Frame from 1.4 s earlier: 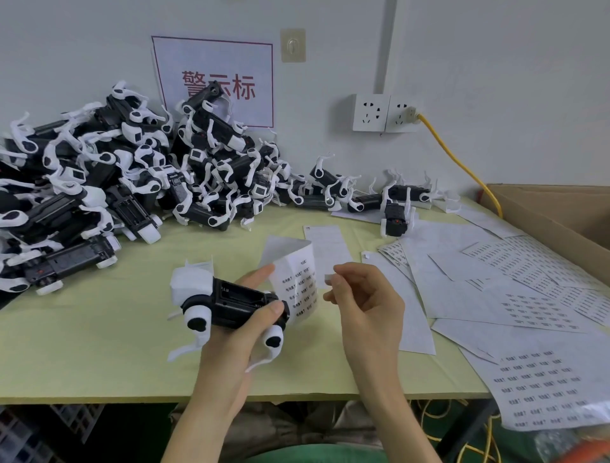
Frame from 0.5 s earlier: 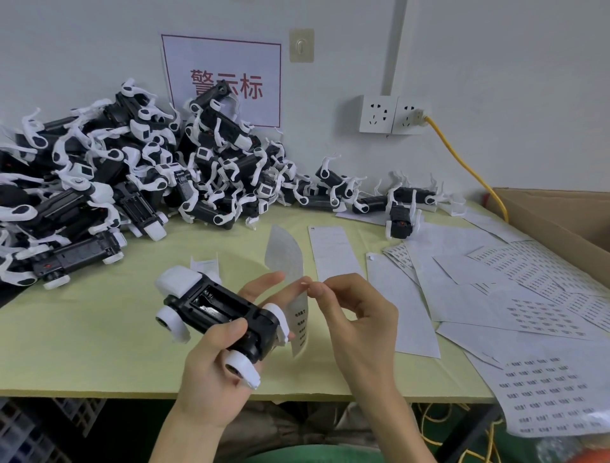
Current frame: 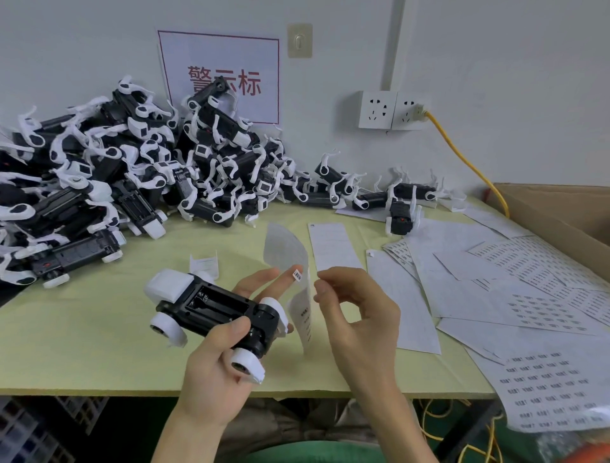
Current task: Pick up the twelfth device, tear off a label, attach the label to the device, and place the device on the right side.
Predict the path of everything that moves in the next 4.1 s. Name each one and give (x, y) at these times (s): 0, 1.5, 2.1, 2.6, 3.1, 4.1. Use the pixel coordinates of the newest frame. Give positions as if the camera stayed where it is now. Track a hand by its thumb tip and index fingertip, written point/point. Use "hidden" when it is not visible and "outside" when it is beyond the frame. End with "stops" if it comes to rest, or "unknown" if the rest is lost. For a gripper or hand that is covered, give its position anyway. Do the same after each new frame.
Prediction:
black and white robot dog toy: (215, 313) (220, 303) (346, 239) (305, 323) (282, 309) (293, 311)
white label sheet: (295, 284) (279, 283) (303, 289) stops
small white printed label: (297, 275) hidden hidden hidden (297, 290) (309, 293)
left hand: (245, 346)/(274, 302) (233, 295)/(270, 265) (276, 291)/(296, 271) (296, 305)/(318, 304) (276, 296)/(301, 276) (287, 302)/(302, 283)
right hand: (322, 284)/(319, 279) (253, 351)/(302, 243) (405, 244)/(414, 199) (330, 262)/(344, 235) (299, 290)/(301, 306) (311, 285)/(311, 303)

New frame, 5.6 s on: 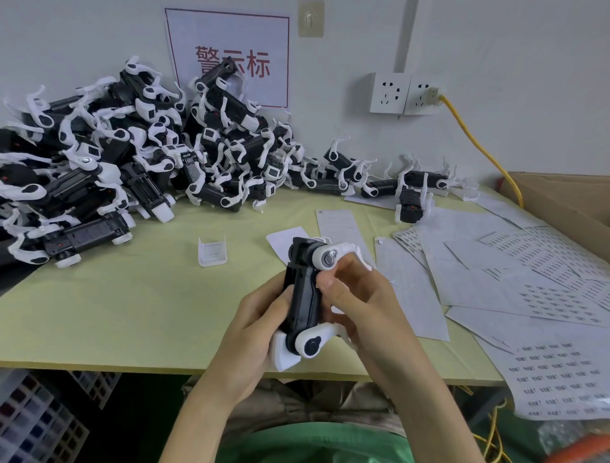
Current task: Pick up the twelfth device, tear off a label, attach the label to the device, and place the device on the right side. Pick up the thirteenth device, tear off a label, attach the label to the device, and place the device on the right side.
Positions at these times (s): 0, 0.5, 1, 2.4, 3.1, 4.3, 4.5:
black and white robot dog toy: (303, 301) (303, 303) (302, 304) (307, 319) (336, 328) hidden hidden
small white printed label: (319, 282) (320, 284) (320, 287) (331, 308) (363, 340) hidden hidden
left hand: (296, 282)/(322, 275) (297, 276)/(324, 270) (299, 284)/(323, 291) (308, 287)/(312, 326) (314, 300)/(318, 297) (274, 270)/(287, 267) (248, 218)/(256, 210)
right hand: (316, 277)/(318, 288) (310, 283)/(325, 303) (329, 278)/(334, 305) (372, 270)/(347, 245) (359, 313)/(335, 322) (333, 259)/(327, 244) (332, 258)/(326, 244)

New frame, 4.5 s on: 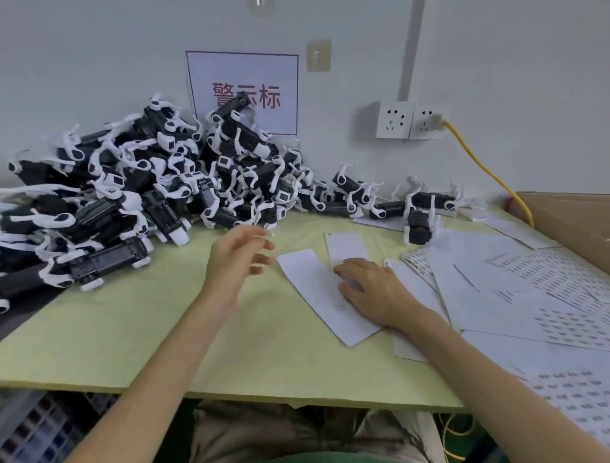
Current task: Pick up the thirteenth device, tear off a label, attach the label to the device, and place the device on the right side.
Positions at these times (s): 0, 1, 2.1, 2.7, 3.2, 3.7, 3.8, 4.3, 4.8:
black and white robot dog toy: (227, 220) (334, 242) (331, 230) (342, 241) (368, 222) (351, 259) (353, 261) (354, 265) (294, 236)
left hand: (259, 243)/(268, 235) (301, 199)/(309, 206) (325, 236)/(312, 227) (317, 216)/(335, 247) (330, 229)/(349, 244) (351, 247)/(363, 242) (360, 254)/(364, 256) (359, 261)/(357, 269) (284, 222)/(302, 245)
right hand: (341, 280)/(335, 266) (329, 286)/(334, 244) (375, 236)/(358, 242) (369, 240)/(338, 248) (385, 237)/(364, 234) (355, 257)/(352, 254) (349, 250)/(352, 258) (359, 245)/(336, 263) (356, 275)/(349, 270)

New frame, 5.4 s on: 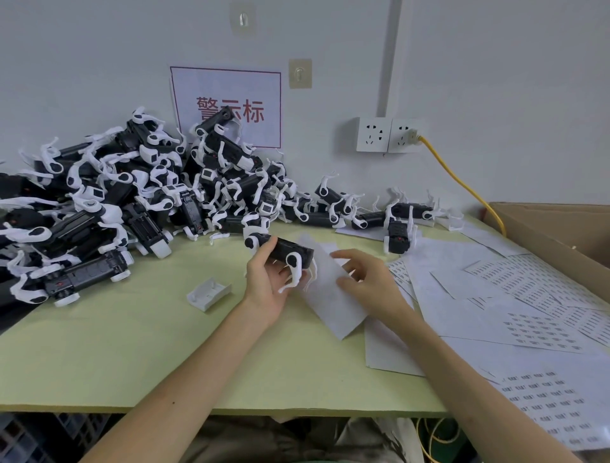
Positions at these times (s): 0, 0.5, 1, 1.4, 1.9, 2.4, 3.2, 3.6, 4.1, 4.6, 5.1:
black and white robot dog toy: (283, 251) (304, 256) (302, 255) (301, 252) (307, 256) (321, 270) (320, 271) (325, 274) (307, 260) (306, 258) (303, 255)
white label sheet: (331, 289) (335, 275) (339, 270) (341, 269) (345, 271) (352, 274) (348, 283) (353, 287) (336, 265) stops
small white printed label: hidden hidden hidden hidden hidden hidden hidden (352, 259) (352, 246) (341, 250) (339, 250)
left hand: (281, 238)/(291, 250) (317, 253)/(328, 239) (315, 253)/(326, 238) (316, 254)/(327, 239) (325, 263)/(333, 246) (334, 278)/(341, 251) (337, 282)/(339, 252) (340, 288)/(345, 263) (323, 265)/(328, 258) (318, 261)/(330, 258) (315, 253)/(329, 250)
right hand: (344, 280)/(331, 256) (341, 264)/(330, 236) (345, 260)/(352, 238) (335, 266)/(335, 251) (334, 266)/(340, 254) (359, 247)/(361, 247) (339, 266)/(343, 268) (358, 255)/(355, 263) (368, 261)/(357, 231) (361, 264)/(346, 234) (359, 264)/(344, 239)

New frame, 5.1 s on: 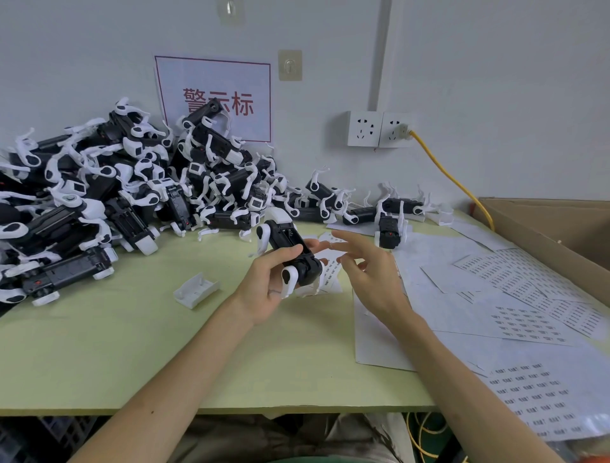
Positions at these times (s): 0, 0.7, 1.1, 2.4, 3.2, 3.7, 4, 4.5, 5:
black and white robot dog toy: (293, 250) (296, 252) (294, 252) (300, 257) (298, 249) (332, 256) (313, 263) (306, 257) (313, 264)
small white printed label: (329, 245) (333, 247) (330, 246) (340, 255) hidden hidden hidden (325, 255) (329, 251)
left hand: (304, 248)/(318, 245) (306, 251)/(322, 250) (304, 249)/(316, 246) (319, 259)/(323, 255) (298, 229)/(315, 237) (309, 250)/(329, 261) (315, 246)/(335, 261) (301, 247)/(319, 250) (308, 256)/(315, 255)
right hand: (350, 259)/(334, 234) (349, 255)/(333, 231) (350, 250)/(335, 231) (344, 255)/(344, 257) (307, 278)/(327, 230) (355, 228)/(340, 238) (361, 227)/(347, 228) (326, 258)/(328, 264) (328, 249)/(329, 258)

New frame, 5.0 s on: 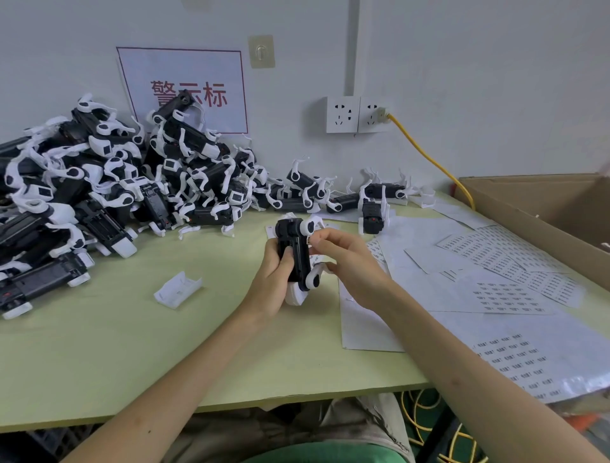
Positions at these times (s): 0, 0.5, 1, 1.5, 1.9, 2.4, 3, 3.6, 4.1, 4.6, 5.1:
left hand: (290, 247)/(298, 246) (288, 244)/(296, 245) (290, 249)/(297, 249) (291, 250)/(295, 250) (290, 249)/(296, 247) (288, 249)/(295, 248) (291, 249)/(297, 247) (291, 247)/(298, 245) (294, 244)/(309, 241) (295, 245)/(313, 238) (294, 243)/(313, 236)
right hand: (309, 238)/(310, 247) (311, 247)/(311, 249) (309, 243)/(310, 248) (310, 245)/(315, 254) (310, 244)/(314, 249) (311, 241)/(312, 249) (310, 242)/(312, 251) (306, 241)/(318, 260) (310, 245)/(311, 256) (303, 243)/(306, 258) (309, 240)/(304, 255)

